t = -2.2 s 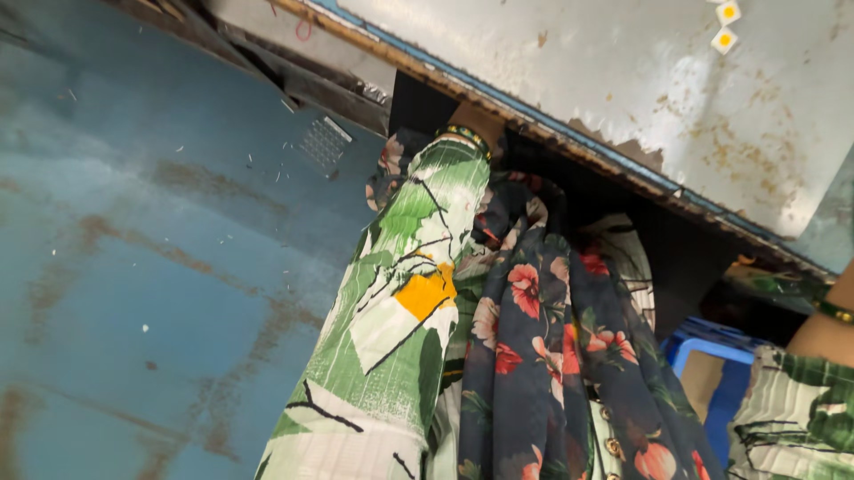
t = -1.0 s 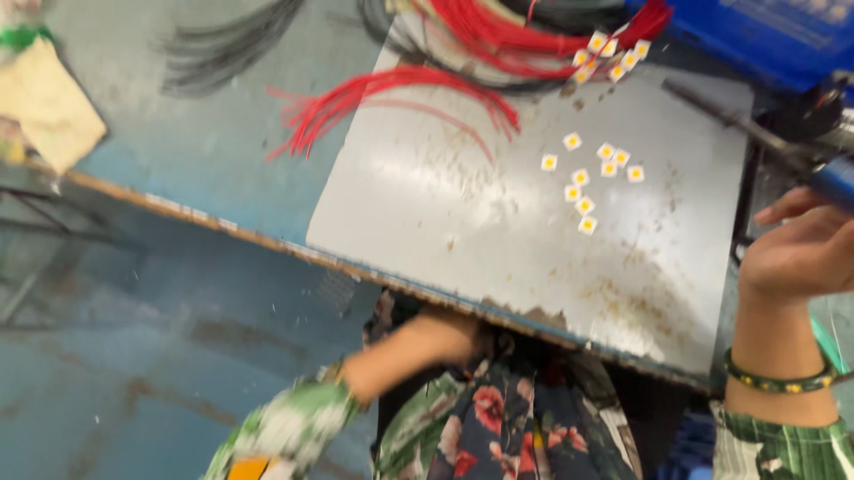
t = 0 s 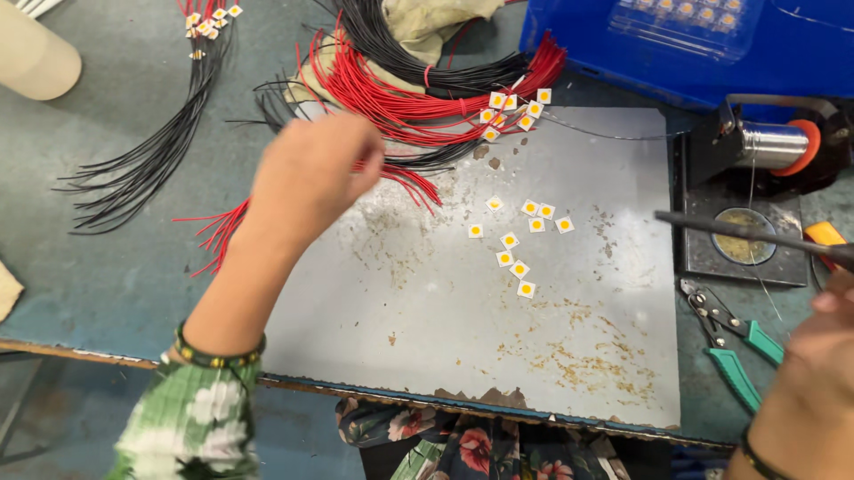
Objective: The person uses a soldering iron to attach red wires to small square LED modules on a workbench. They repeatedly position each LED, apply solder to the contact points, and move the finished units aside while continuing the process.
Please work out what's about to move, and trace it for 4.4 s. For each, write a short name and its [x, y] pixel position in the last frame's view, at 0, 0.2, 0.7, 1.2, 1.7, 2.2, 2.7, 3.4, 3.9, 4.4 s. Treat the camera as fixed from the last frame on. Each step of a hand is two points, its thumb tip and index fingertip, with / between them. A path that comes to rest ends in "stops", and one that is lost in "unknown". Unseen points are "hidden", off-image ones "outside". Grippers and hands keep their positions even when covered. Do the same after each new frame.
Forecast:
blue-handled soldering iron: [838, 253] [834, 256] [840, 247] [741, 293] [711, 303] [681, 310] [679, 307] [640, 337] [627, 341] [620, 339]
single red wire: [333, 234] [345, 252] [377, 266] [348, 285] stops
square white and yellow LED module: [526, 289] [526, 289] [523, 292] [512, 302] stops
left hand: [382, 166]/[375, 161] [460, 232]/[456, 220] [510, 306]/[522, 284] [474, 289]/[479, 278] [469, 307]/[486, 296] [490, 317]/[485, 308] [485, 318]/[475, 312] [490, 323]/[486, 314] stops
right hand: outside/[840, 302] outside/[843, 304] outside/[844, 299] [832, 317]/[780, 301] [801, 306]/[767, 291] [757, 307]/[742, 294] [759, 312]/[741, 296] [658, 346]/[661, 314] [629, 346]/[639, 316] [622, 341]/[632, 316]

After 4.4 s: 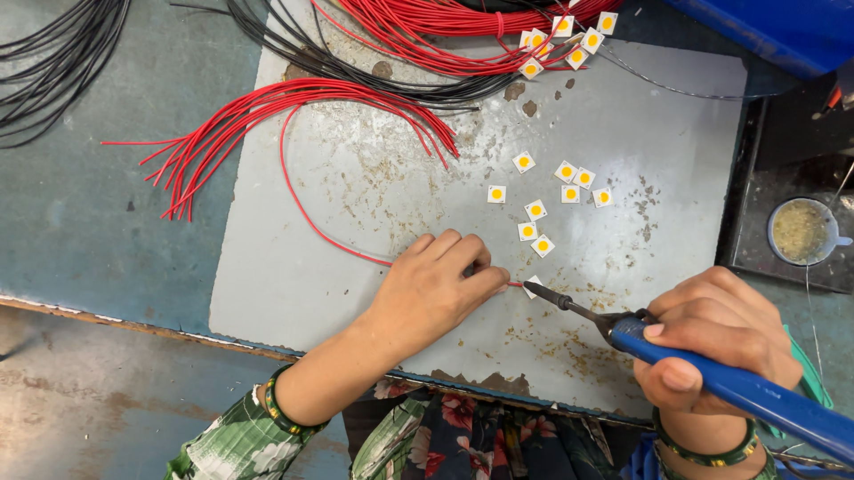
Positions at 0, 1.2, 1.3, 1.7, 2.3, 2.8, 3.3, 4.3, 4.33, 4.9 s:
blue-handled soldering iron: [664, 351] [640, 357] [653, 353] [691, 330] [773, 252] [774, 257] [780, 258] [836, 258] [835, 257] [757, 265]
small bunch of red wires: [294, 92] [294, 92] [294, 92] [294, 92] [294, 92] [289, 90] [288, 125] [309, 134] stops
single red wire: [344, 248] [346, 244] [345, 243] [344, 242] [361, 265] stops
square white and yellow LED module: [543, 245] [543, 245] [543, 245] [543, 245] [543, 245] [543, 245] [543, 245] [526, 251] stops
left hand: [495, 291]/[497, 284] [485, 282]/[509, 276] [485, 281]/[509, 276] [486, 279]/[509, 275] [421, 171]/[429, 154] [405, 115]/[413, 112] [403, 159]/[393, 141] [516, 255]/[505, 229] [515, 251]/[503, 223] [432, 189]/[433, 180]
right hand: [673, 361]/[677, 320] [647, 363]/[657, 329] [677, 373]/[677, 333] [757, 356]/[755, 318] [745, 324]/[809, 278] [743, 307]/[800, 273] [761, 320]/[806, 269] outside outside [829, 323]/[815, 272]

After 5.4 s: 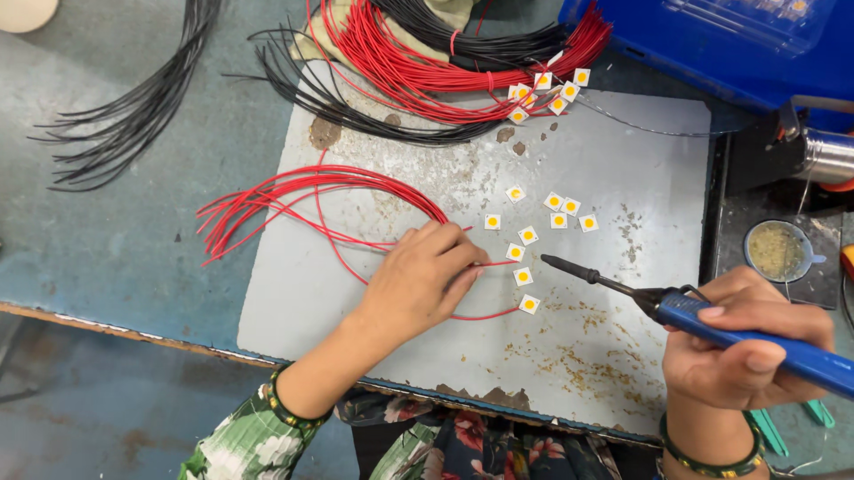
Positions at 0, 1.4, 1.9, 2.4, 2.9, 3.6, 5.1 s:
blue-handled soldering iron: [694, 316] [651, 324] [663, 319] [659, 319] [650, 327] stops
single red wire: [358, 241] [347, 246] [347, 247] [346, 251] stops
left hand: [478, 275]/[481, 263] [479, 275]/[498, 269] [479, 274]/[498, 265] [482, 280]/[498, 271] [489, 286]/[499, 277] [493, 287]/[498, 278] [485, 286]/[499, 274]
right hand: [767, 354]/[756, 320] [687, 351]/[692, 312] [712, 355]/[715, 313] [711, 353]/[727, 311] [687, 355]/[697, 315] [680, 355]/[676, 316] [683, 358]/[691, 319]

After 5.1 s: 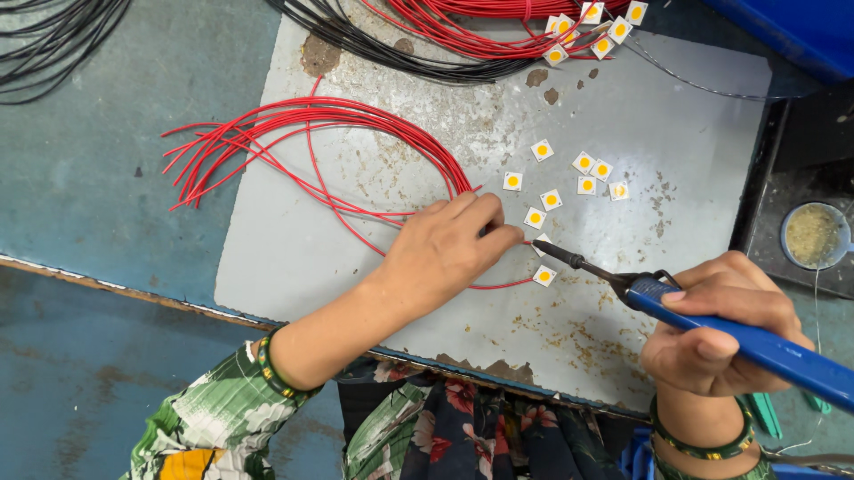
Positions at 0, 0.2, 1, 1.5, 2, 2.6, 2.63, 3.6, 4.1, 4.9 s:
blue-handled soldering iron: [671, 307] [671, 307] [660, 299] [669, 299] [725, 278] [779, 266] [778, 265] [740, 268] [698, 237] [673, 245]
single red wire: [346, 208] [346, 208] [335, 206] [329, 208] [330, 208] [360, 234] stops
square white and yellow LED module: [542, 245] [542, 245] [542, 245] [542, 245] [544, 242] [543, 265] stops
left hand: [495, 249]/[511, 237] [493, 247]/[512, 236] [497, 249]/[517, 236] [498, 246]/[517, 233] [498, 247]/[520, 234] [479, 240]/[484, 225] [470, 229]/[472, 215] [505, 230]/[506, 216] [507, 234]/[507, 219] [508, 237]/[508, 221]
right hand: [715, 342]/[722, 300] [710, 341]/[711, 299] [677, 320]/[676, 283] [704, 336]/[711, 286] [786, 348]/[781, 280] outside/[832, 268] outside/[830, 270] [816, 284]/[756, 241] [738, 246]/[710, 215] [699, 252]/[683, 225]

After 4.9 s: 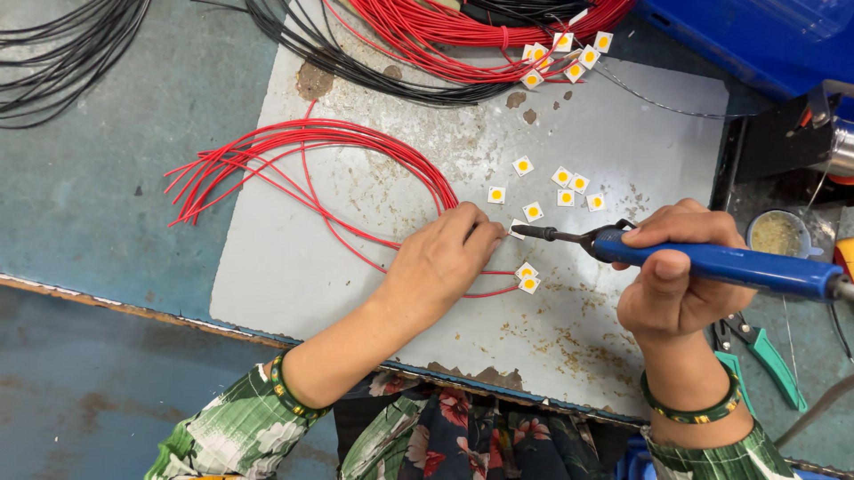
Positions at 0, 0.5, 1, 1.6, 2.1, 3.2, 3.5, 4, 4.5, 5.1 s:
blue-handled soldering iron: [643, 251] [638, 253] [634, 253] [628, 256] stops
left hand: [494, 248]/[493, 233] [494, 249]/[494, 235] [494, 248]/[494, 235] [498, 246]/[500, 221] [498, 244]/[499, 215] [500, 243]/[499, 219] [499, 243]/[499, 220] [499, 245]/[501, 224] [495, 238]/[493, 218] [497, 238]/[494, 218]
right hand: [665, 256]/[652, 233] [657, 263]/[648, 234] [653, 259]/[641, 234] [638, 259]/[631, 236] [635, 280]/[634, 248] [632, 269]/[627, 246] [637, 271]/[633, 246] [634, 265]/[627, 242] [654, 261]/[644, 237] [636, 267]/[632, 243]

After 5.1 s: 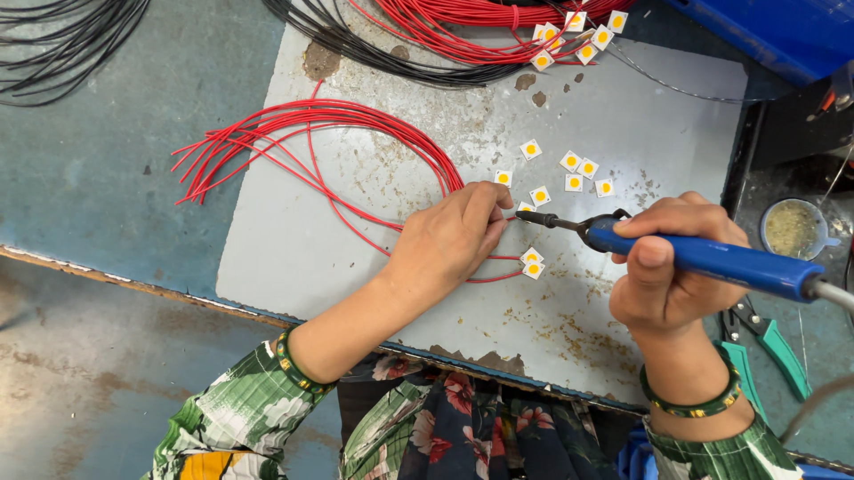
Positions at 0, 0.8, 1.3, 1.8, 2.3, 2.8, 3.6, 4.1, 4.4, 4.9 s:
blue-handled soldering iron: [632, 241] [633, 223] [639, 246] [711, 224] [765, 192] [747, 189] [778, 175] [733, 197] [712, 214] [664, 190]
single red wire: [374, 127] [377, 128] [373, 129] [372, 130] [384, 232] stops
single red wire: hidden hidden hidden hidden hidden hidden [324, 136] [324, 148] [322, 153] [325, 165]
square white and yellow LED module: [526, 211] [526, 211] [526, 211] [525, 213] [525, 241] stops
square white and yellow LED module: [503, 177] [503, 177] [503, 177] [503, 177] [503, 177] [503, 177] [503, 177] [503, 177] [507, 191] [512, 194]
left hand: [502, 220]/[500, 199] [501, 221]/[498, 201] [502, 218]/[500, 199] [501, 221]/[500, 200] [472, 210]/[469, 191] [430, 170]/[442, 159] [477, 154]/[476, 142] [479, 173]/[474, 161] [467, 186]/[465, 175] [487, 194]/[483, 182]
right hand: [642, 244]/[639, 223] [649, 212]/[637, 218] [648, 251]/[647, 225] [788, 262]/[748, 221] outside/[791, 200] [845, 230]/[778, 200] outside/[803, 182] outside/[803, 193] [822, 224]/[762, 207] [737, 192]/[710, 182]

